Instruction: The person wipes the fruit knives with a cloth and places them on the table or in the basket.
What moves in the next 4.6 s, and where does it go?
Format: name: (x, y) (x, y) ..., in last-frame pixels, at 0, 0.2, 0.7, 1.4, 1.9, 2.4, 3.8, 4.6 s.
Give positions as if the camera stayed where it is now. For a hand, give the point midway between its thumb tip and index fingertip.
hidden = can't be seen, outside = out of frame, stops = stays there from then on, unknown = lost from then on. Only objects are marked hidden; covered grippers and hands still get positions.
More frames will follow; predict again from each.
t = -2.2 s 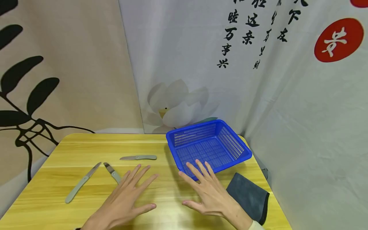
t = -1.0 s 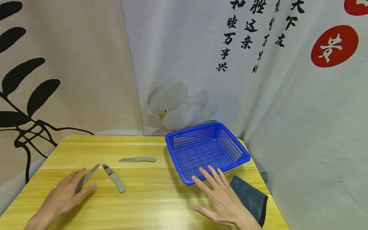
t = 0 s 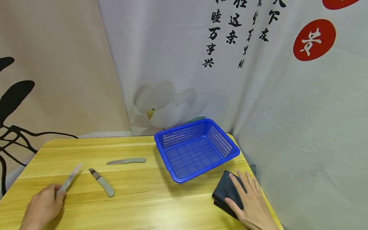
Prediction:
fruit knife with pale green handle: (67, 183) (73, 179) (109, 174) (136, 174) (142, 172) (154, 172) (156, 178) (154, 182)
dark gray cloth: (231, 194) (231, 194) (230, 194) (230, 193) (230, 196) (187, 173) (172, 149) (153, 176)
left hand: (59, 192) (67, 183) (105, 178) (135, 178) (142, 177) (154, 177) (159, 182) (160, 179)
right hand: (223, 185) (226, 185) (223, 185) (220, 187) (224, 189) (194, 177) (186, 153) (164, 177)

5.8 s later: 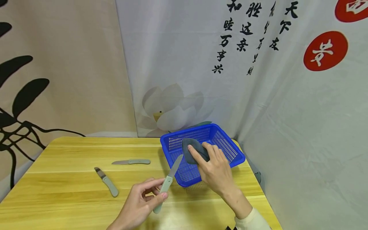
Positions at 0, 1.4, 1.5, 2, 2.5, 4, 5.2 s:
dark gray cloth: (194, 151) (175, 175) (176, 172) (184, 160) (195, 154) (179, 165) (173, 177)
right hand: (191, 154) (171, 176) (173, 174) (181, 160) (191, 156) (175, 167) (171, 177)

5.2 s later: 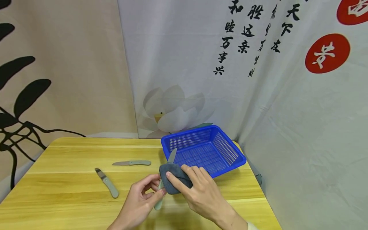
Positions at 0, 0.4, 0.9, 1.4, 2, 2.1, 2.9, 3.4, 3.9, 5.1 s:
dark gray cloth: (174, 178) (175, 177) (182, 165) (192, 153) (177, 176) (175, 178) (178, 171) (187, 157) (186, 164) (181, 167)
right hand: (172, 178) (173, 177) (178, 166) (189, 155) (174, 176) (172, 179) (175, 173) (183, 158) (183, 165) (177, 168)

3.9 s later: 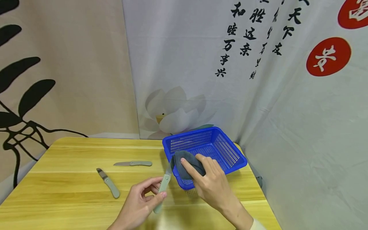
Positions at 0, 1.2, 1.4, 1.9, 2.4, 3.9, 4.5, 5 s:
dark gray cloth: (187, 165) (183, 167) (186, 163) (197, 156) (177, 182) (196, 157) (176, 182) (180, 173)
right hand: (184, 165) (179, 169) (182, 164) (192, 158) (173, 183) (192, 160) (172, 183) (177, 175)

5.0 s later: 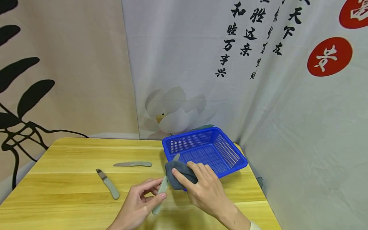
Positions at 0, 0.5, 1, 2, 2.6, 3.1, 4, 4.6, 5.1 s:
fruit knife with pale green handle: (164, 184) (166, 185) (164, 185) (163, 185) (164, 186) (160, 175) stops
dark gray cloth: (180, 174) (188, 162) (195, 160) (181, 175) (193, 160) (195, 161) (183, 173) (201, 167) (184, 173)
left hand: (164, 186) (165, 189) (163, 188) (163, 186) (162, 190) (150, 176) (156, 173) (151, 173) (154, 174)
right hand: (176, 176) (184, 163) (192, 162) (178, 176) (189, 161) (192, 164) (180, 175) (197, 170) (180, 177)

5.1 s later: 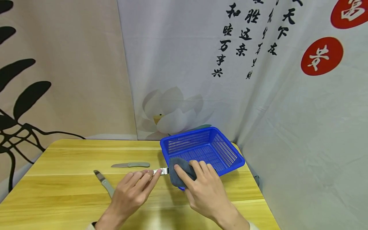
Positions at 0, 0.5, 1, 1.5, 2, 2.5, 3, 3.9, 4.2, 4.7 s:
fruit knife with pale green handle: (157, 172) (156, 173) (157, 172) (158, 169) (157, 172) (157, 172) (158, 171) (161, 171) (162, 170) (165, 171)
dark gray cloth: (182, 172) (176, 175) (186, 170) (200, 164) (176, 174) (180, 173) (191, 170) (178, 174) (180, 173) (193, 171)
left hand: (152, 172) (153, 173) (153, 172) (149, 171) (154, 174) (153, 173) (153, 172) (157, 173) (159, 172) (159, 170)
right hand: (178, 175) (173, 177) (183, 174) (195, 168) (173, 177) (176, 176) (188, 173) (175, 176) (176, 176) (190, 174)

